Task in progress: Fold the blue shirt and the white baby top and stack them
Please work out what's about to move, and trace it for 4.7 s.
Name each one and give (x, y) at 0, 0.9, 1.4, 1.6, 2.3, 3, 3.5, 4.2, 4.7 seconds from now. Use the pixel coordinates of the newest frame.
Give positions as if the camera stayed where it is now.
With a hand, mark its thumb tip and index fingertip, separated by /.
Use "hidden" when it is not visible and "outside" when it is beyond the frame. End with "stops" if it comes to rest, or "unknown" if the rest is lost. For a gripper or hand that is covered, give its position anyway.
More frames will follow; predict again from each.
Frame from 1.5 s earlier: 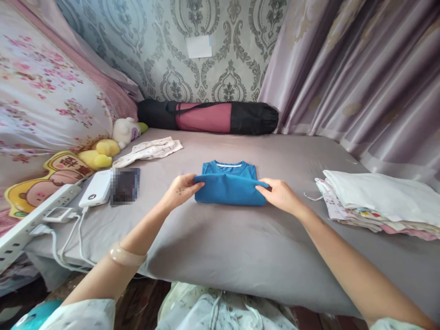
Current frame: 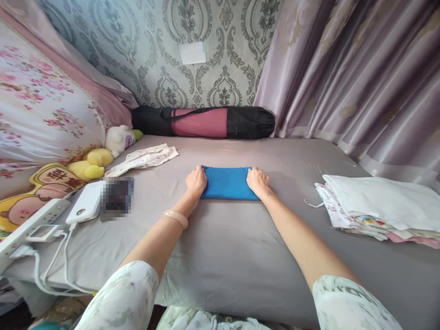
left hand: (203, 170)/(202, 172) (214, 172)/(210, 165) (225, 181)/(223, 172) (224, 181)/(222, 172) (221, 179)/(221, 171) (222, 178)/(215, 169) (214, 178)/(208, 170) (206, 173)/(207, 169) (205, 173)/(208, 169)
right hand: (251, 170)/(253, 172) (241, 169)/(244, 166) (227, 182)/(224, 172) (227, 182)/(225, 172) unknown

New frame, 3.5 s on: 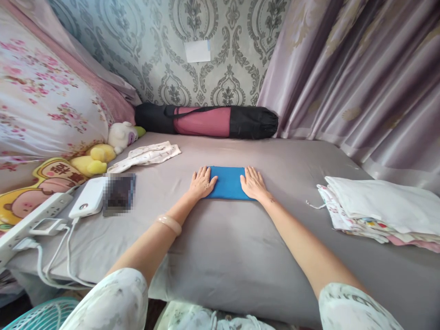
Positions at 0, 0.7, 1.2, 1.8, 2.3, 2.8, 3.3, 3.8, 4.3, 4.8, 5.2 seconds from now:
left hand: (217, 177)/(211, 169) (208, 172)/(210, 168) (207, 172)/(210, 168) (205, 172)/(209, 168) (192, 168)/(195, 165) (190, 168)/(194, 166) (189, 168)/(192, 166) (189, 168)/(193, 166) (196, 169)/(198, 165) (225, 180)/(226, 172) (224, 179)/(222, 170)
right hand: (243, 176)/(247, 168) (236, 177)/(241, 169) (223, 180)/(228, 170) (213, 177)/(218, 168) (209, 178)/(214, 169) unknown

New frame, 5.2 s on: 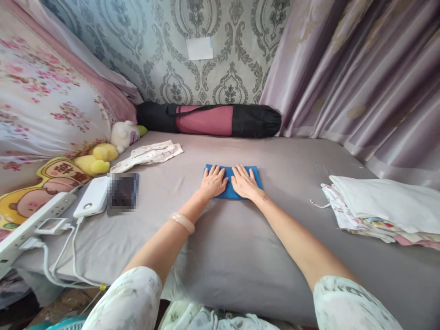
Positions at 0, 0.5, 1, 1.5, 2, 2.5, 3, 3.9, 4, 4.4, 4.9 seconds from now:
blue shirt: (232, 182) (232, 181) (232, 182) (232, 183) (232, 183) (233, 181) (235, 153) (231, 174) stops
left hand: (227, 178)/(225, 169) (226, 177)/(220, 168) (221, 175)/(214, 167) (215, 171)/(214, 168) (215, 171)/(214, 170) (214, 167)/(215, 163) (208, 152)/(216, 150) (222, 171)/(221, 170) (228, 173)/(225, 167) (233, 183)/(226, 169) (228, 166)/(227, 160)

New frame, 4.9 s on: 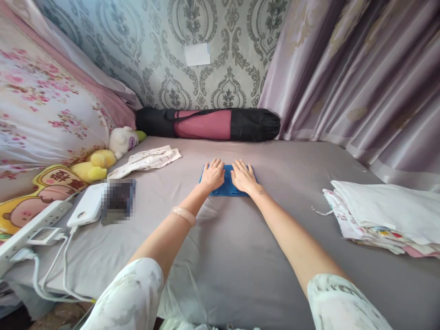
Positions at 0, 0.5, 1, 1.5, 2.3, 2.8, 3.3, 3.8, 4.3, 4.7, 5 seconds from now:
left hand: (225, 172)/(225, 165) (228, 176)/(227, 168) (226, 176)/(226, 167) (228, 175)/(220, 166) (220, 174)/(212, 167) (218, 179)/(209, 170) (218, 182)/(210, 171) (221, 186)/(214, 174) (200, 174)/(202, 168) (195, 174)/(198, 169) (190, 173)/(194, 169)
right hand: (233, 172)/(232, 165) (231, 177)/(230, 168) (229, 177)/(226, 168) (232, 175)/(234, 166) (238, 172)/(243, 166) (240, 171)/(246, 165) (237, 174)/(243, 166) (229, 178)/(235, 169) (217, 176)/(222, 167) (210, 172)/(216, 163) (207, 174)/(213, 166)

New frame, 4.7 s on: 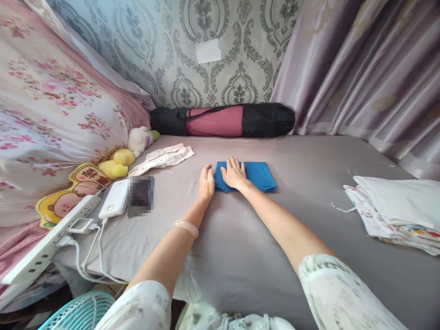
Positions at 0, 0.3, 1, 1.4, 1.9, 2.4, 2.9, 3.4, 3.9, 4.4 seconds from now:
blue shirt: (244, 177) (244, 177) (245, 176) (245, 177) (241, 177) (243, 176) (241, 176) (238, 178) (268, 171) (371, 178)
left hand: (210, 170)/(213, 165) (205, 170)/(208, 166) (205, 168)/(210, 165) (222, 173)/(220, 165) (233, 181)/(229, 171) (218, 171)/(213, 172) (222, 174)/(217, 174) (219, 168)/(214, 171) (243, 161)/(237, 160) (336, 165)/(327, 166)
right hand: (224, 168)/(229, 160) (221, 171)/(226, 163) (212, 174)/(215, 166) (236, 164)/(237, 157) (252, 172)/(255, 164) (274, 170)/(272, 174) (264, 174)/(267, 172) (266, 174)/(271, 176) (302, 167)/(305, 170) outside

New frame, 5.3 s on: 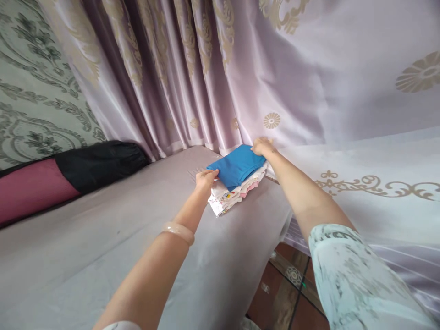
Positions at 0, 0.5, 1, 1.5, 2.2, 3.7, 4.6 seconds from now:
blue shirt: (236, 166) (234, 171) (234, 171) (234, 172) (241, 166) (209, 173) hidden
left hand: (219, 170)/(218, 173) (218, 175)/(219, 179) (222, 174)/(221, 184) (225, 184)/(223, 187) (134, 228)/(138, 226) (83, 254)/(86, 249) outside
right hand: (251, 149)/(253, 147) (251, 156)/(253, 157) (252, 155)/(253, 157) (238, 161)/(239, 158) (212, 175)/(208, 171) (185, 178)/(183, 172) (102, 254)/(103, 247)

